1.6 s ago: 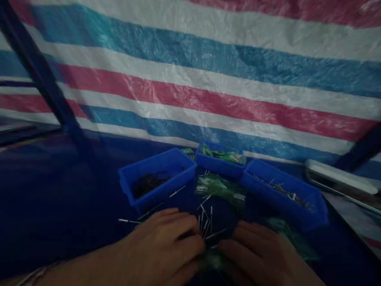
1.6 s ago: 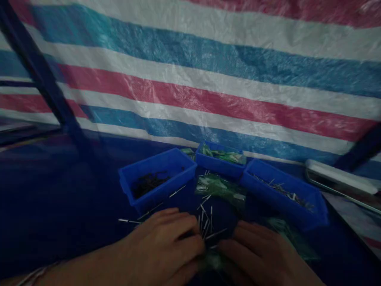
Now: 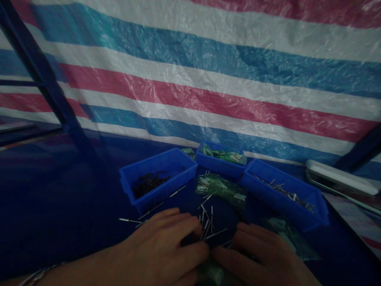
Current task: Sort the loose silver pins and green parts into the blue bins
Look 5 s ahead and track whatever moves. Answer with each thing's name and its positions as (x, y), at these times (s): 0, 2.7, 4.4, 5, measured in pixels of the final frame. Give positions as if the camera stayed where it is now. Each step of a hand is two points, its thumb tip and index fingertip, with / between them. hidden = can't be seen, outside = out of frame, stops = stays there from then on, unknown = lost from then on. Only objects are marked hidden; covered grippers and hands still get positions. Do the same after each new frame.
small green plastic bag: (211, 271) (223, 255) (244, 178) (247, 178)
left hand: (200, 261)/(199, 261) (216, 256)/(216, 241) (200, 231)/(207, 236) (200, 235)/(210, 241)
right hand: (218, 251)/(214, 264) (241, 254)/(222, 261) (244, 182)/(246, 184) (251, 180)/(257, 180)

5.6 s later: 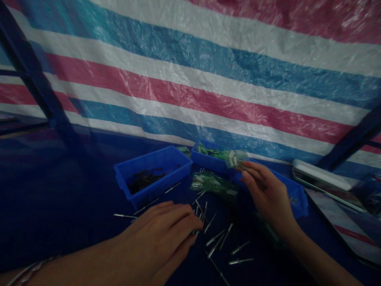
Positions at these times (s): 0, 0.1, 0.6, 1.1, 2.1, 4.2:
small green plastic bag: (236, 159) (236, 155) (226, 159) (221, 145) (217, 150) (217, 150)
left hand: (188, 225)/(201, 237) (188, 225)/(201, 239) (191, 221)/(202, 234) (187, 231)/(200, 240) (187, 236)/(197, 247) (202, 236)/(207, 223)
right hand: (236, 171)/(237, 163) (234, 173)/(235, 160) (222, 184)/(223, 166) (208, 167)/(213, 154) (224, 192)/(221, 181) (210, 237)/(207, 245)

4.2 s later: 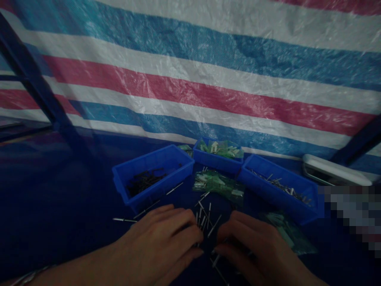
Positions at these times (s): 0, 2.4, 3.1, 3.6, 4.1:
right hand: (215, 241)/(212, 251) (232, 229)/(215, 232) (232, 227)/(219, 235) (234, 231)/(217, 238) (205, 238)/(211, 235)

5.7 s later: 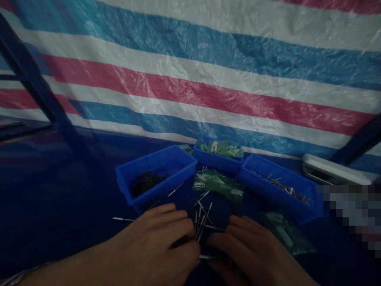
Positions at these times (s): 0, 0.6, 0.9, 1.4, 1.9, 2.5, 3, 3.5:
silver pin: (206, 257) (206, 236) (207, 240) (205, 238) (206, 240) (206, 243) (205, 243) (205, 246)
left hand: (205, 253)/(195, 255) (193, 231)/(188, 249) (196, 228)/(193, 248) (195, 231)/(189, 246) (198, 227)/(194, 247) (194, 233)/(192, 254) (192, 230)/(190, 254) (190, 228)/(195, 251)

